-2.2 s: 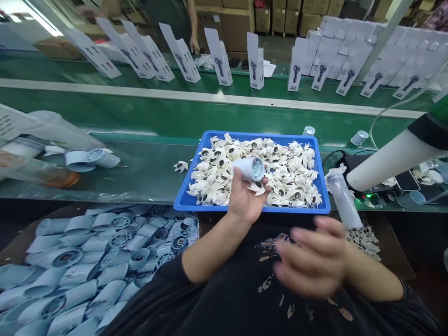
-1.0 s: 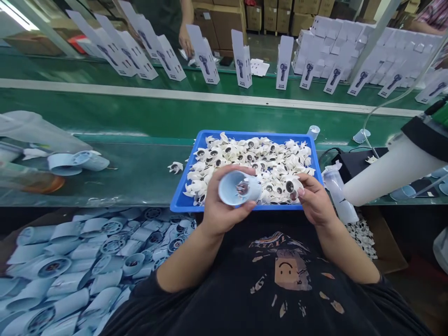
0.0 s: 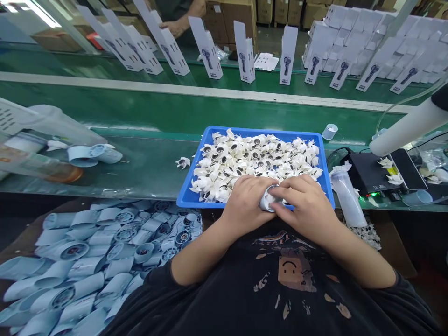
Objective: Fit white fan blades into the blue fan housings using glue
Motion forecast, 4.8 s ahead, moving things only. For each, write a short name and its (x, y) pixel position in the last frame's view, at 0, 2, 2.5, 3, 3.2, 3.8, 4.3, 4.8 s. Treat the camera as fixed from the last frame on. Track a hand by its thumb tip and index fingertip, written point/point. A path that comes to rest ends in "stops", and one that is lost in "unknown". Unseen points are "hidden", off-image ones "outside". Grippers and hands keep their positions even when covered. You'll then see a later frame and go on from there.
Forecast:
light blue fan housing: (268, 199) (303, 126) stops
light blue fan housing: hidden hidden hidden (175, 198) (278, 204) (306, 225) (309, 226) (212, 210)
white glue dispenser with green cap: (414, 124) hidden (411, 174) (402, 171) (400, 143) (401, 144) (382, 139) (390, 184)

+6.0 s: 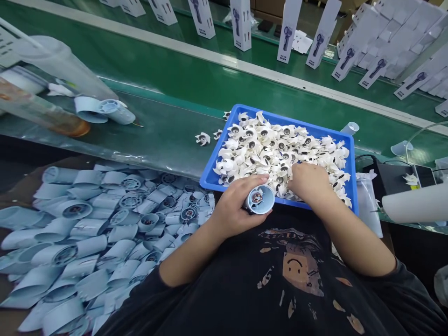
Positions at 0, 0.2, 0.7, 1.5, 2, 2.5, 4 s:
light blue fan housing: (260, 199) (260, 200) (276, 205) (292, 198) (310, 201) (301, 199) (311, 208)
white fan blade: hidden hidden (278, 202) (284, 198) (299, 199) hidden (298, 201)
left hand: (268, 207)/(267, 183) (267, 209)/(266, 183) (282, 209)/(284, 194) (291, 203)/(291, 187) (299, 202)/(302, 189) (292, 204)/(291, 192) (309, 214)/(305, 195)
right hand: (293, 179)/(294, 177) (299, 178)/(297, 178) (277, 204)/(271, 201) (288, 225)/(286, 200) (294, 199)/(296, 195) (292, 202)/(294, 208) (320, 240)/(305, 211)

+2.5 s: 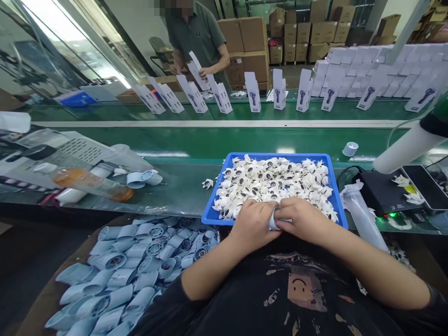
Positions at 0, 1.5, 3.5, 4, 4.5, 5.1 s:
light blue fan housing: (274, 218) (272, 226) (296, 150) stops
light blue fan housing: hidden hidden hidden hidden (209, 213) (280, 213)
white glue dispenser with green cap: (414, 142) (414, 142) (405, 165) (430, 189) (406, 186) (432, 190)
left hand: (278, 225)/(277, 214) (287, 232)/(281, 214) unknown
right hand: (276, 223)/(279, 229) (283, 252)/(280, 229) (424, 179)/(418, 156) (422, 202)/(426, 174) (427, 205)/(396, 171) outside/(405, 164)

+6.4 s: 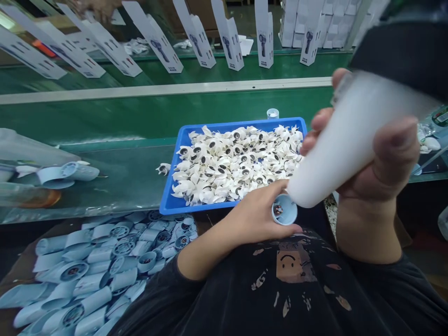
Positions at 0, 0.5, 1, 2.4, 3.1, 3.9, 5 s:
light blue fan housing: (284, 209) (213, 185) (214, 182) (227, 191) (244, 179) (243, 182) (245, 192)
white glue dispenser with green cap: (364, 117) (330, 90) stops
white fan blade: hidden hidden hidden (226, 190) (244, 179) (244, 183) (244, 192)
left hand: (298, 227)/(294, 188) (233, 190)/(219, 172) (231, 186)/(216, 169) (241, 195)/(230, 172) (254, 183)/(251, 161) (253, 186)/(250, 163) (252, 195)/(251, 177)

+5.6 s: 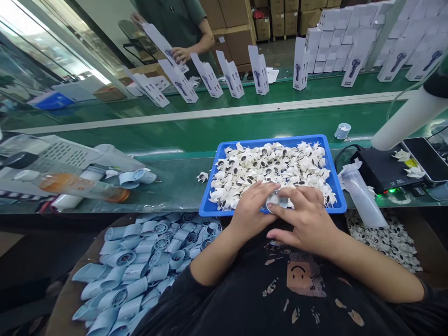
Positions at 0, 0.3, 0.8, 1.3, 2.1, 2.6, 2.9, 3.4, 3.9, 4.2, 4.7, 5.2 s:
light blue fan housing: (276, 201) (275, 203) (266, 206) (276, 213) (274, 212) (277, 213) (280, 211) (282, 215) (277, 206) (278, 210) (272, 214) (271, 209)
white fan blade: (275, 199) (274, 202) (268, 205) hidden hidden hidden hidden hidden (281, 205) (282, 209) (273, 215) (271, 210)
left hand: (275, 205)/(280, 188) (277, 208)/(278, 189) (278, 214)/(275, 192) (280, 212)/(281, 197) (278, 216)/(283, 198) (276, 214)/(278, 198) (279, 212)/(281, 197) (285, 220)/(285, 207) (291, 216)/(286, 194) (289, 217)/(286, 195) (288, 218)/(281, 198) (285, 213)/(277, 193)
right hand: (265, 234)/(267, 207) (265, 236)/(270, 206) (274, 218)/(271, 205) (277, 209)/(281, 210) (275, 211)/(280, 213) (275, 207)/(280, 214) (278, 208)/(281, 216) (275, 215)/(276, 217) (289, 234)/(281, 207) (296, 239)/(281, 209) (286, 260)/(274, 212) (283, 254)/(275, 211)

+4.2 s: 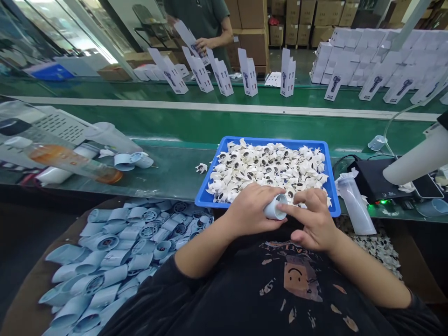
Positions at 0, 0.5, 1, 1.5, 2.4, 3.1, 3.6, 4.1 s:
light blue fan housing: (276, 207) (270, 210) (270, 205) (268, 201) (263, 213) (266, 212) (276, 210) (276, 209)
white fan blade: (280, 206) (271, 210) (270, 205) (268, 201) hidden hidden hidden hidden
left hand: (286, 215)/(285, 193) (285, 215)/(281, 195) (282, 211)/(278, 190) (279, 207)/(275, 187) (263, 223)/(267, 210) (265, 218)/(270, 200) (274, 225)/(278, 208) (274, 222)/(278, 203)
right hand: (292, 234)/(279, 206) (281, 252)/(273, 208) (279, 247)/(273, 207) (274, 232)/(274, 208) (266, 213)/(263, 209) (279, 223)/(265, 219) (280, 209)/(275, 211) (282, 205)/(277, 208)

